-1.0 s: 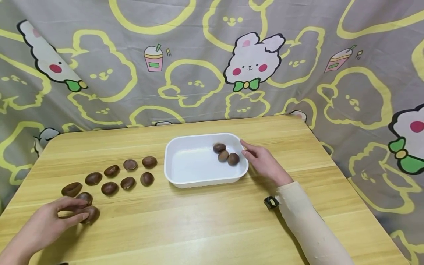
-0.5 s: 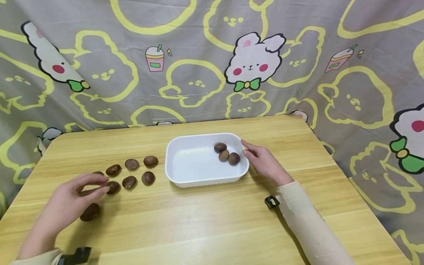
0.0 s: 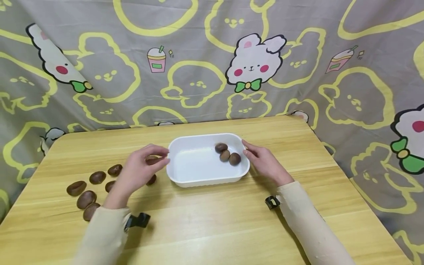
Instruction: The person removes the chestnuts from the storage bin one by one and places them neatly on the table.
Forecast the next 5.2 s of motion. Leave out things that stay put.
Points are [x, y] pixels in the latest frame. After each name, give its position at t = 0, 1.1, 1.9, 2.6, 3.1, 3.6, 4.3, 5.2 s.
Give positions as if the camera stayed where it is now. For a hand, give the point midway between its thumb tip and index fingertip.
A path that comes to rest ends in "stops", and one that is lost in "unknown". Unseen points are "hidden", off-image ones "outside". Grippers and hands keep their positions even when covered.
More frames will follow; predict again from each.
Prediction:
light brown chestnut: [225, 156] [225, 156] [225, 160] [222, 157] [208, 160] [167, 168] [133, 193] [128, 203]
left hand: [168, 157] [227, 155] [226, 163] [225, 160] [211, 162] [171, 170] [136, 194] [131, 204]

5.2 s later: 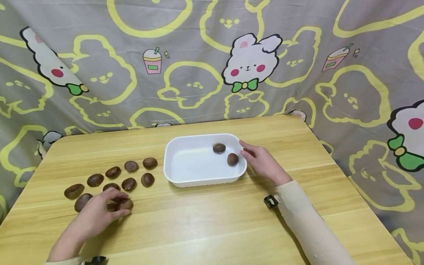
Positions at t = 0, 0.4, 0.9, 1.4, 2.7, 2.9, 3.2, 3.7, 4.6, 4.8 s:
round dark brown chestnut: [233, 159] [233, 159] [233, 159] [233, 159] [232, 159] [233, 159] [233, 160] [229, 159] [170, 172] [155, 179]
left hand: [129, 206] [129, 200] [159, 176] [209, 160] [237, 161] [236, 160] [235, 161] [232, 161] [173, 173] [157, 179]

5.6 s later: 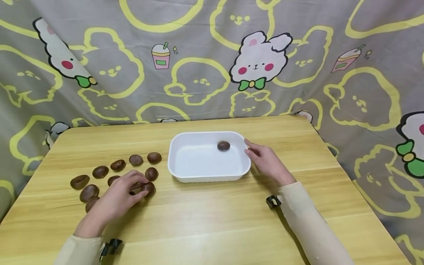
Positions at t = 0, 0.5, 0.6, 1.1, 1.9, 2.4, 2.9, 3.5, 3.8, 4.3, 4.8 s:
oval dark brown chestnut: [223, 146] [223, 146] [223, 146] [223, 146] [223, 146] [223, 146] [225, 146] [225, 148] [224, 149] [225, 144] [203, 145]
left hand: [147, 190] [145, 191] [145, 191] [148, 184] [199, 137] [227, 142] [229, 145] [226, 150] [225, 151] [224, 148] [203, 148]

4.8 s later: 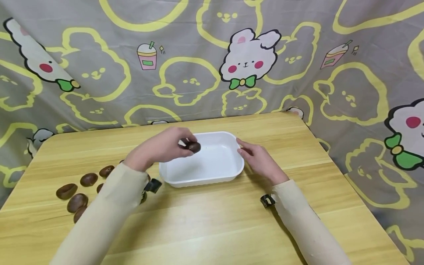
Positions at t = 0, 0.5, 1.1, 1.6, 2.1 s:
oval dark brown chestnut: [193, 147] [144, 180] [96, 220] stops
left hand: [194, 150] [144, 183] [96, 223] [99, 228] [100, 226]

